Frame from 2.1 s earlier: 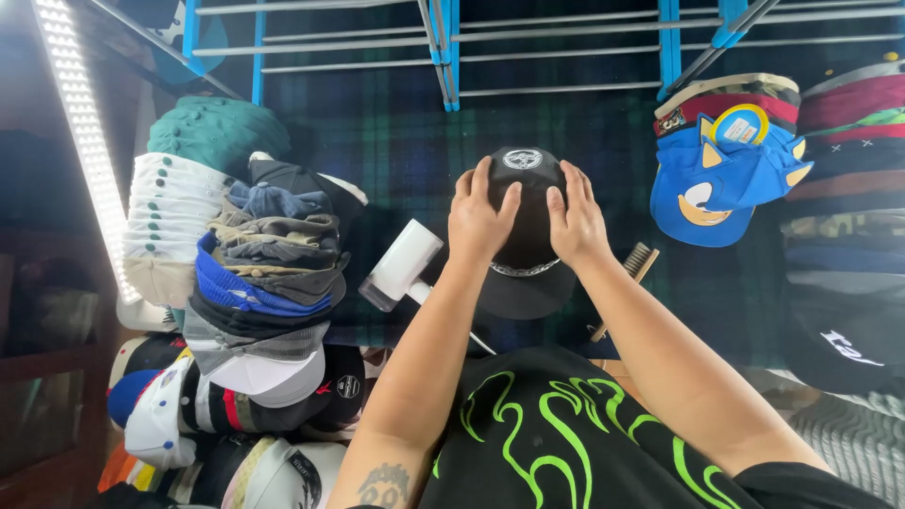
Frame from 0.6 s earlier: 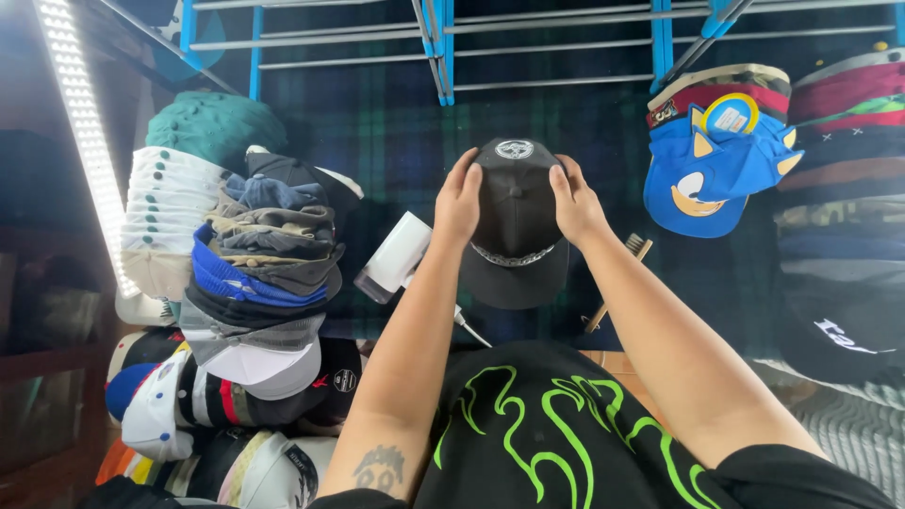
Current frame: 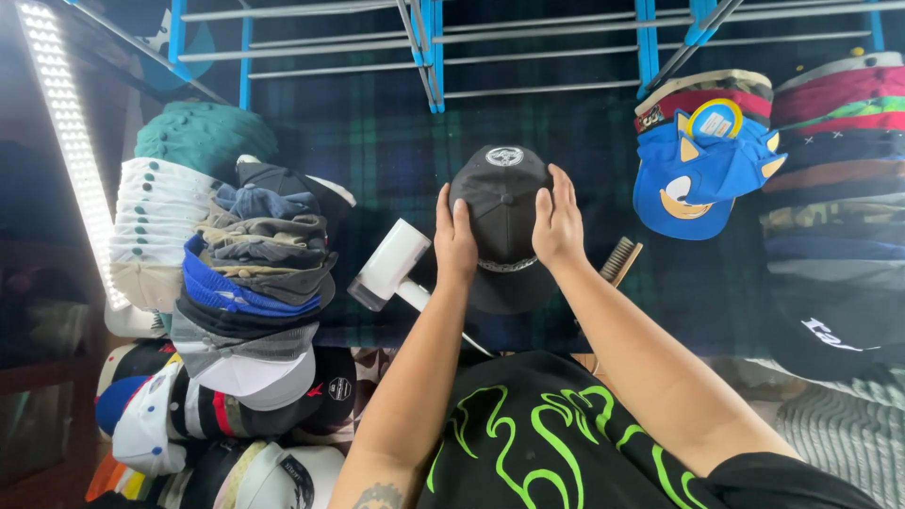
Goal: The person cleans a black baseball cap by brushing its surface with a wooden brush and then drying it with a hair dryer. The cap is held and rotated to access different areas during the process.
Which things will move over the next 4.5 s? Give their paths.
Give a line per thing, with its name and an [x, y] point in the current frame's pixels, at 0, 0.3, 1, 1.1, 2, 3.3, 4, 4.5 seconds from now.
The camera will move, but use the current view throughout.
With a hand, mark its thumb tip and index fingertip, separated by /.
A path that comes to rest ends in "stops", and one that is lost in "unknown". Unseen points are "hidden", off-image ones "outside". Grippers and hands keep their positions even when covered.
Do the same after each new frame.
left hand: [460, 203]/[446, 185] [509, 201]/[515, 177] [479, 172]/[476, 154] [475, 173]/[471, 160] [490, 157]/[479, 162] [471, 288]/[467, 285] [459, 260]/[462, 269] [460, 255]/[466, 269]
right hand: [547, 195]/[552, 170] [517, 197]/[511, 164] [533, 171]/[545, 159] [534, 172]/[545, 162] [519, 153]/[535, 165] [550, 273]/[547, 272] [547, 289]/[550, 288] [546, 272]/[546, 278]

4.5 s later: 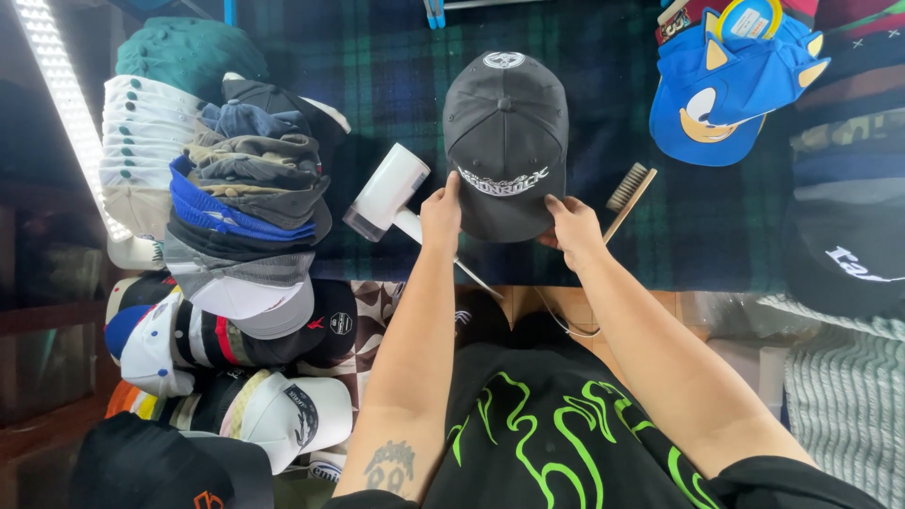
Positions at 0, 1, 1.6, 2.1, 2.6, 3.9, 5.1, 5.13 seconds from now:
wooden brush: [626, 199] [626, 199] [639, 216] [598, 148] [603, 120] [585, 172] [584, 113] [585, 113]
left hand: [454, 176]/[462, 195] [490, 242]/[487, 242] [478, 277]/[476, 267] [505, 255]/[469, 238] [499, 253]/[469, 241] [478, 244]/[472, 235] [512, 204]/[489, 167] [514, 200]/[493, 162]
right hand: [546, 193]/[546, 201] [622, 220]/[644, 222] [631, 254]/[636, 234] [619, 201]/[629, 157] [612, 172]/[615, 137] [585, 208]/[595, 186] [603, 158]/[607, 128] [604, 159]/[609, 130]

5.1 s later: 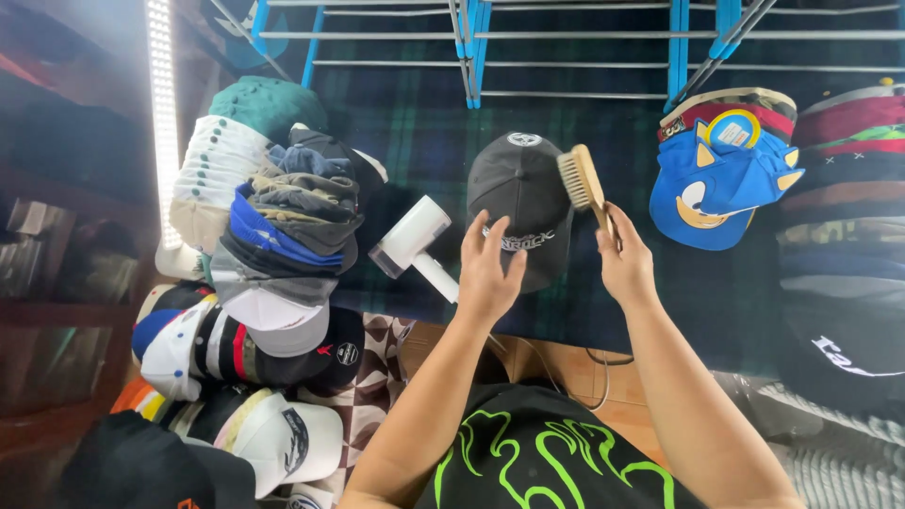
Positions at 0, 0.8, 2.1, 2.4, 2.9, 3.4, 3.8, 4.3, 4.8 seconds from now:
wooden brush: [588, 191] [587, 220] [574, 144] [568, 124] [544, 126] [535, 99] [507, 129] [496, 129] [468, 148]
left hand: [520, 255]/[505, 221] [494, 249]/[509, 203] [524, 202]/[505, 173] [526, 186]/[504, 158] stops
right hand: [603, 231]/[608, 207] [593, 253]/[600, 234] [608, 168]/[600, 150] [617, 136]/[598, 122] [587, 126]/[571, 120] [578, 109]/[564, 91] [549, 113]/[529, 107] [529, 106]/[514, 107] [490, 108]/[475, 123]

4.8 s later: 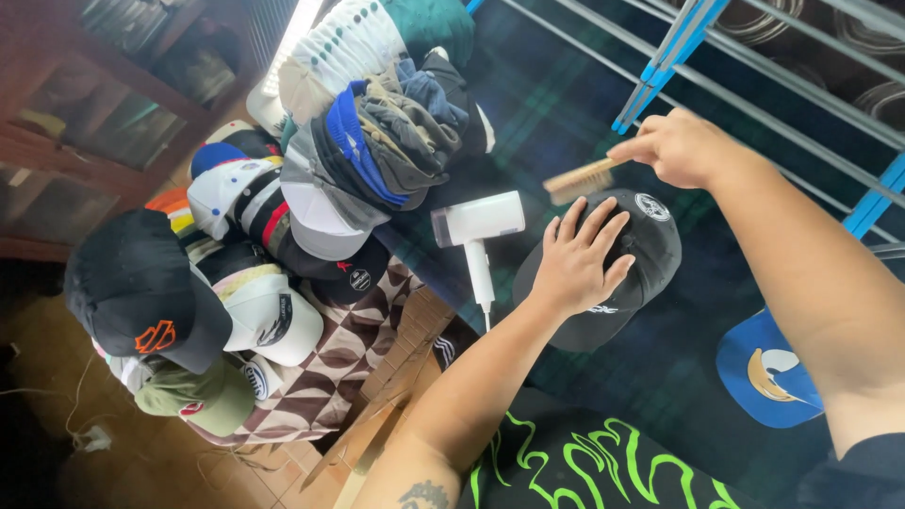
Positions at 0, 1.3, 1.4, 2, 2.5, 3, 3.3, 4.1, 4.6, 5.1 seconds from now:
wooden brush: [588, 175] [588, 173] [560, 199] [552, 192] [549, 213] [542, 192] [547, 195] [546, 215] [596, 177] [634, 160]
left hand: [630, 259]/[624, 216] [632, 256]/[625, 217] [632, 256]/[626, 215] [630, 256]/[625, 216] [510, 255]/[516, 248] [526, 286]/[530, 290] [528, 290]/[527, 294] [527, 298]/[527, 301] stops
right hand: [637, 150]/[612, 155] [618, 146]/[594, 154] [599, 164]/[576, 175] [583, 151]/[559, 167] [574, 180]/[562, 190] [570, 172]/[554, 171] [575, 173]/[567, 177] [570, 179]/[558, 189] [636, 147]/[623, 157] [688, 164]/[674, 157]

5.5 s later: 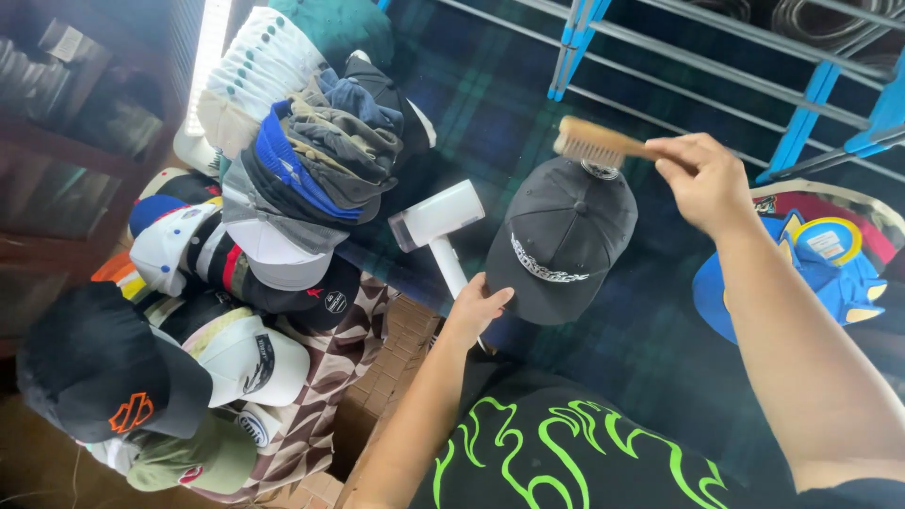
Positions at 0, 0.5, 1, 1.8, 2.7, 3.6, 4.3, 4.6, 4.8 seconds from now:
wooden brush: [605, 143] [621, 145] [566, 170] [588, 141] [623, 184] [649, 202] [641, 238] [635, 238] [644, 239]
left hand: [510, 289]/[499, 278] [516, 291]/[500, 280] [515, 286]/[495, 277] [571, 279]/[585, 248] [565, 275]/[583, 244] [561, 277]/[588, 241] [561, 271]/[589, 243] [563, 270]/[588, 241] [558, 254]/[578, 235]
right hand: [660, 162]/[648, 145] [670, 161]/[662, 153] [622, 168]/[601, 169] [636, 155]/[621, 146] [668, 209]/[659, 188] [670, 248]/[669, 222] [651, 284]/[656, 258] [631, 287]/[647, 257] [634, 291]/[651, 264]

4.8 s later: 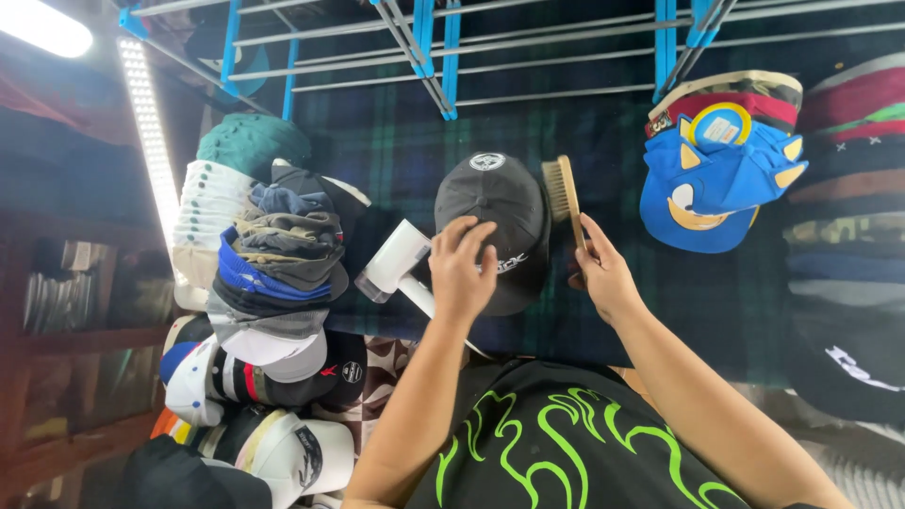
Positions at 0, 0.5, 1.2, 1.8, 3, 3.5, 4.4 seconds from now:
black baseball cap with white lettering: [492, 232] [487, 235] [482, 237] [481, 239] [476, 240] stops
wooden brush: [567, 201] [553, 202] [556, 240] [568, 263] [466, 256] [457, 284] [498, 246]
left hand: [487, 248]/[492, 226] [463, 233]/[460, 210] [455, 238]/[457, 213] [453, 240]/[457, 214] [430, 187]/[452, 188] [446, 195]/[454, 203] [426, 193]/[449, 198]
right hand: [581, 249]/[585, 218] [568, 254]/[572, 222] [542, 295]/[564, 271] [548, 299]/[571, 280] [492, 306]/[484, 279] [490, 326]/[472, 302] [523, 298]/[523, 274]

